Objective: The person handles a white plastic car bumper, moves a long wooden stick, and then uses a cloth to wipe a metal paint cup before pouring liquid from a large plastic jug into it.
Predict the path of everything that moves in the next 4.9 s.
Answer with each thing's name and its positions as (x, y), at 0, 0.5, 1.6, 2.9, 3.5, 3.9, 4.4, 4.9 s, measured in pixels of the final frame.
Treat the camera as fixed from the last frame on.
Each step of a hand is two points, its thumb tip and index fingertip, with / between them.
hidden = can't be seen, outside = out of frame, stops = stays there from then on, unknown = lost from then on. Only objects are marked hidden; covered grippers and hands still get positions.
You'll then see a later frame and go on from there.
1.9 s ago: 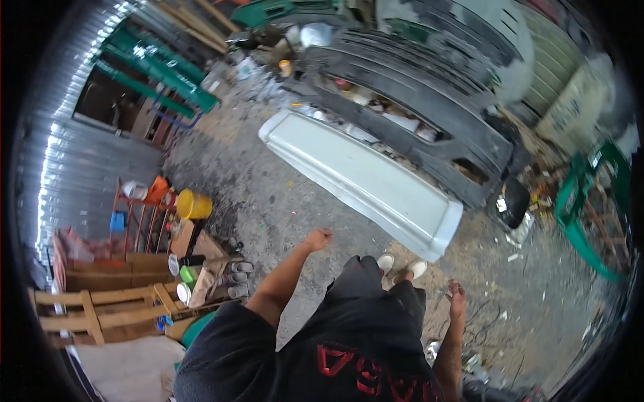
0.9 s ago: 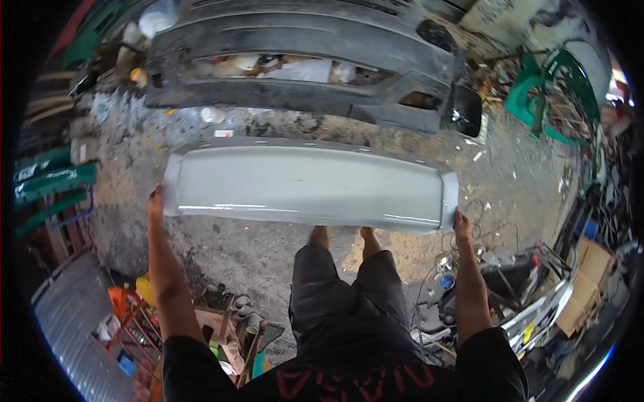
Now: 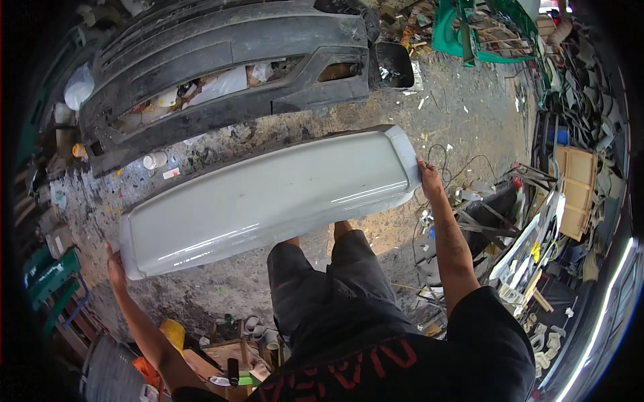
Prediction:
white plastic car bumper: (272, 199) (265, 217) (192, 135) (372, 367) (308, 297) (321, 278) (342, 267) (347, 272)
left hand: (107, 247)/(123, 247) (52, 244)/(58, 236) unknown
right hand: (419, 157)/(413, 168) (442, 219)/(427, 213) (383, 281)/(375, 268) (369, 285)/(352, 284) (368, 297)/(354, 297) (370, 297)/(356, 296) (379, 292)/(365, 292) (406, 263)/(408, 245)

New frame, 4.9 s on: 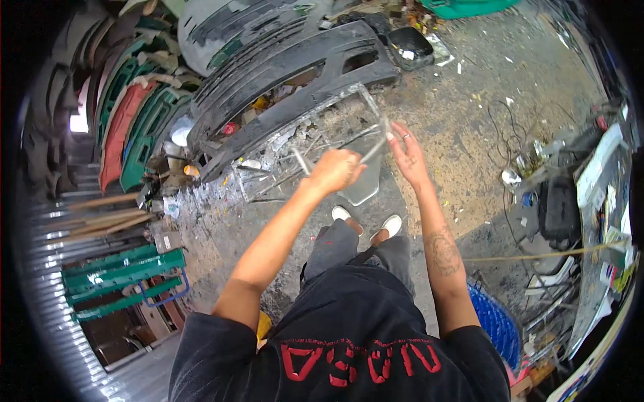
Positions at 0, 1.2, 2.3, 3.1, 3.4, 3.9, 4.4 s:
white plastic car bumper: (360, 179) (323, 183) (283, 218) (322, 177) (331, 163) (329, 154) (336, 154)
left hand: (365, 168)/(353, 167) (342, 194)/(324, 196) (234, 224)/(258, 229) (246, 175)/(262, 196) (254, 158)/(272, 180) (256, 145)/(272, 165) (263, 147)/(282, 164)
right hand: (393, 140)/(396, 128) (348, 162)/(343, 127) (301, 195)/(298, 173) (333, 140)/(351, 151) (345, 127)/(363, 138) (346, 108)/(361, 129) (353, 108)/(370, 126)

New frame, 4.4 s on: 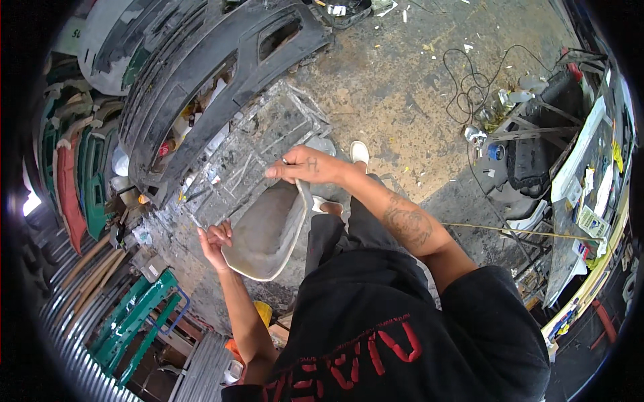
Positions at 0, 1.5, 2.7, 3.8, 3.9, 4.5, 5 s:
white plastic car bumper: (270, 223) (256, 222) (247, 227) (309, 225) (332, 220) (454, 201) (499, 187)
left hand: (197, 230)/(222, 240) (180, 249)/(203, 247) (184, 222)/(201, 236) (260, 208)/(277, 233) (303, 202)/(312, 228) (507, 157)/(493, 183) (554, 132)/(545, 150)
right hand: (270, 174)/(298, 180) (238, 226)/(260, 221) (291, 248)/(291, 241) (388, 278)/(385, 265) (414, 275)/(411, 264) (511, 249)/(508, 243) (547, 220)/(543, 212)

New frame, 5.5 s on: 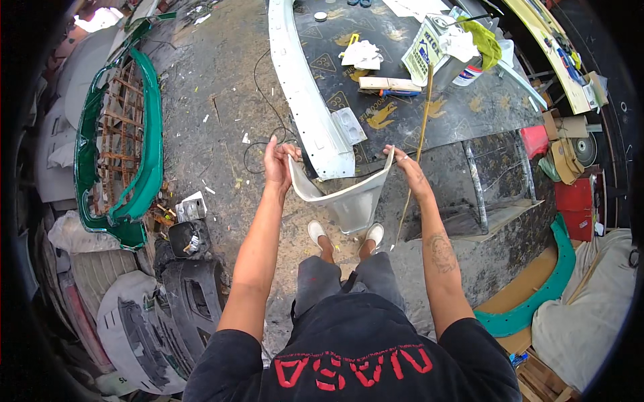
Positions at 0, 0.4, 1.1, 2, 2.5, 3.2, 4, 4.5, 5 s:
long wooden stick: (422, 139) (422, 139) (422, 139) (398, 139) (423, 160) (480, 275) (310, 255) (189, 286) (151, 259)
left hand: (271, 138)/(287, 157) (271, 136)/(288, 156) (256, 161)/(273, 165) (294, 287)/(301, 291) (300, 314)/(299, 315) (274, 294)/(278, 295) (295, 285)/(292, 275) (193, 260)/(201, 260) (153, 218)/(160, 218)
right hand: (400, 158)/(390, 146) (392, 171)/(390, 144) (396, 171)/(396, 145) (407, 164)/(413, 153) (428, 189)/(427, 185) (439, 299)/(440, 295) (282, 304)/(280, 296) (339, 252)/(341, 252) (293, 235)/(296, 235)

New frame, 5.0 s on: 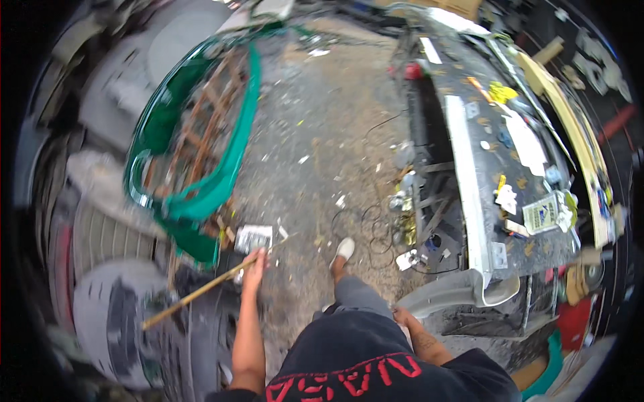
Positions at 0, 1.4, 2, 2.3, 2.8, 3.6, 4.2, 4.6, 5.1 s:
long wooden stick: (216, 281) (440, 67) (453, 100) (463, 116) (451, 116) (423, 117) (411, 213) (427, 305) (452, 366)
left hand: (263, 250)/(267, 253) (418, 88)/(410, 89) (427, 105)/(424, 106) (427, 111)/(425, 113) (424, 97)/(418, 98) (401, 148)/(395, 151) (383, 249)/(379, 249) (385, 328)/(383, 328) (419, 382)/(417, 378)
right hand: (389, 313)/(388, 312) (347, 208)/(344, 213) (392, 184)/(386, 186) (336, 183)/(331, 185) (374, 143)/(370, 151) (280, 151)/(279, 152) (262, 177)/(262, 181) (270, 229)/(271, 228) (280, 346)/(280, 342)

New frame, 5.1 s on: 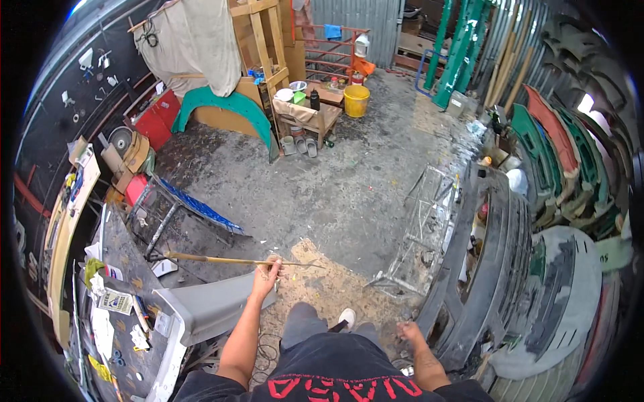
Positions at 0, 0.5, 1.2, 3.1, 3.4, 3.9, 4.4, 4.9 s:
long wooden stick: (241, 261) (260, 211) (322, 103) (370, 43) (360, 49) (356, 50) stops
left hand: (279, 262)/(280, 262) (291, 187)/(293, 191) (338, 103)/(336, 108) (377, 46)/(376, 49) (369, 50)/(367, 54) (369, 50)/(367, 54) (366, 53)/(367, 57) (371, 58)/(371, 62)
right hand: (398, 324)/(397, 325) (404, 284)/(401, 285) (401, 215)/(400, 219) (440, 101)/(437, 101) (428, 92)/(427, 96) (396, 62)/(397, 65) (407, 75)/(408, 78) (407, 72)/(408, 75)

